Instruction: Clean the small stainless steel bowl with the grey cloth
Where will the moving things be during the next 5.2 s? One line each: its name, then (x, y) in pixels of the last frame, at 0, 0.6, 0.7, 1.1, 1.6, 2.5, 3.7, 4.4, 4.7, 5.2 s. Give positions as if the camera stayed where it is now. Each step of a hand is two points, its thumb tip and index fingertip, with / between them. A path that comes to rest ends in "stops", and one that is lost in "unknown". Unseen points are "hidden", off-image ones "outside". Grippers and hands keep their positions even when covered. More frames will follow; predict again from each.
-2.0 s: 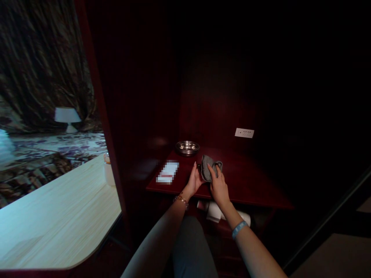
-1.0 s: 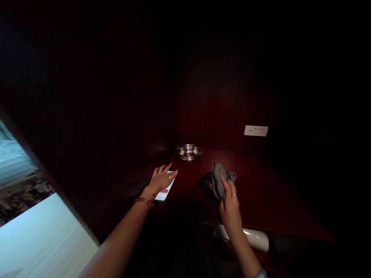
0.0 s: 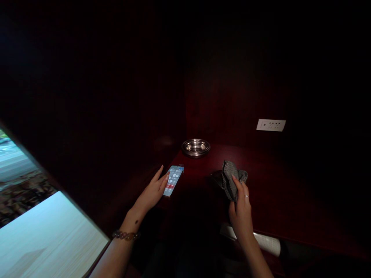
left hand: (169, 179)/(172, 172) (169, 178)/(172, 175) (169, 178)/(172, 176) (168, 177)/(171, 169) (174, 192)/(179, 180) (174, 191)/(178, 179) (175, 190)/(178, 180) (175, 185)/(179, 175) (182, 186)/(184, 175) (216, 187)/(225, 182)

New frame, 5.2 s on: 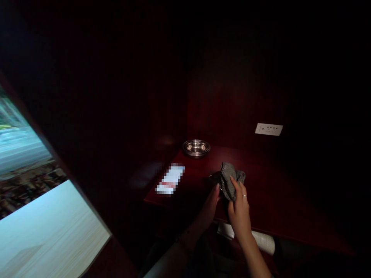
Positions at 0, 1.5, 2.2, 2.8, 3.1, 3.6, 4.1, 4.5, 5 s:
grey cloth: (231, 178) (229, 177) (229, 178) (229, 178) (229, 177) (229, 177) (229, 178) (229, 178) (221, 179)
left hand: (217, 187)/(225, 182) (184, 174)/(176, 164) (182, 176)/(174, 162) (183, 176)/(173, 162) (184, 175)/(174, 163) (178, 192)/(167, 178) (173, 192)/(165, 179) (208, 190)/(215, 195) (209, 178)/(214, 176)
right hand: (234, 199)/(232, 179) (233, 201)/(229, 179) (234, 201)/(230, 179) (233, 202)/(230, 179) (233, 201)/(230, 179) (233, 202)/(230, 179) (233, 202)/(229, 179) (233, 201)/(230, 179) (225, 199)/(224, 178)

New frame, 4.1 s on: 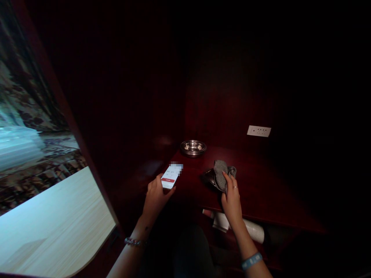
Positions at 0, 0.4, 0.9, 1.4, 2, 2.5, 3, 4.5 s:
grey cloth: (223, 173) (224, 172) (217, 174) (207, 177) (207, 174) (214, 169) (223, 174) (222, 171)
small stainless steel bowl: (210, 179) (211, 178) (209, 180) (209, 184) (210, 188) (212, 185) stops
left hand: (173, 187)/(165, 176) (205, 182)/(211, 188) (206, 173)/(210, 171) unknown
right hand: (227, 194)/(224, 174) (227, 193)/(224, 173) (220, 192)/(219, 173) (213, 192)/(207, 181) (211, 179)/(208, 172) (218, 173)/(214, 170) (228, 178)/(223, 179) (225, 183)/(219, 175)

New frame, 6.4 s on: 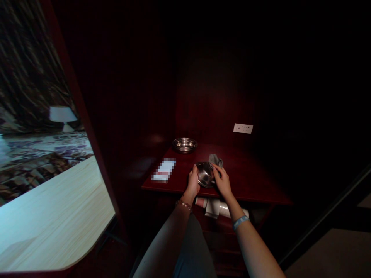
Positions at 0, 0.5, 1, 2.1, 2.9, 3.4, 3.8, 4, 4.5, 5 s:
grey cloth: (215, 161) (215, 161) (215, 161) (213, 164) (213, 168) (213, 170) (211, 171) (209, 171) (203, 174) (204, 172)
small stainless steel bowl: (205, 175) (205, 174) (205, 174) (202, 174) (201, 174) (200, 175) stops
left hand: (196, 164)/(201, 166) (196, 164)/(201, 166) (196, 164)/(201, 166) (190, 166)/(199, 164) (189, 167)/(197, 164) (190, 167)/(197, 164) (189, 167)/(198, 165) (190, 167)/(199, 164) (192, 166)/(202, 166) (196, 166)/(203, 165)
right hand: (215, 169)/(212, 165) (215, 169)/(211, 165) (215, 169)/(212, 165) (214, 170)/(211, 166) (217, 170)/(212, 168) (217, 172)/(212, 171) (217, 172)/(211, 172) (215, 173)/(209, 174) (209, 177)/(202, 177) (207, 180)/(201, 178)

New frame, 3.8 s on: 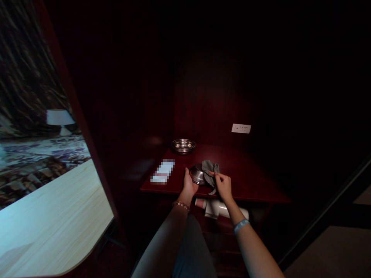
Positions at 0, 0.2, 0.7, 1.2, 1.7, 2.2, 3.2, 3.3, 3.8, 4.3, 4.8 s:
grey cloth: (210, 171) (208, 172) (201, 175) (203, 172) (203, 171) (203, 170) (203, 166) (203, 165) (206, 164) (217, 167) (213, 170)
small stainless steel bowl: (198, 175) (196, 175) (196, 177) (197, 177) hidden hidden (205, 180) (206, 179) (206, 176) (206, 174) (200, 170)
left hand: (188, 168)/(196, 166) (189, 168)/(197, 165) (191, 167)/(201, 167) (195, 167)/(201, 166) (200, 167)/(202, 169) (200, 169)/(201, 168) (198, 170)/(203, 171) (197, 169)/(203, 170) (196, 169)/(202, 172) stops
right hand: (215, 172)/(210, 172) (214, 173)/(208, 174) (207, 178)/(201, 178) (206, 180)/(200, 178) (205, 181)/(201, 175) (205, 181)/(201, 175) (203, 171)/(200, 166) (202, 169)/(200, 166) (211, 163)/(207, 162) (219, 171)/(216, 166) (214, 178)/(212, 170)

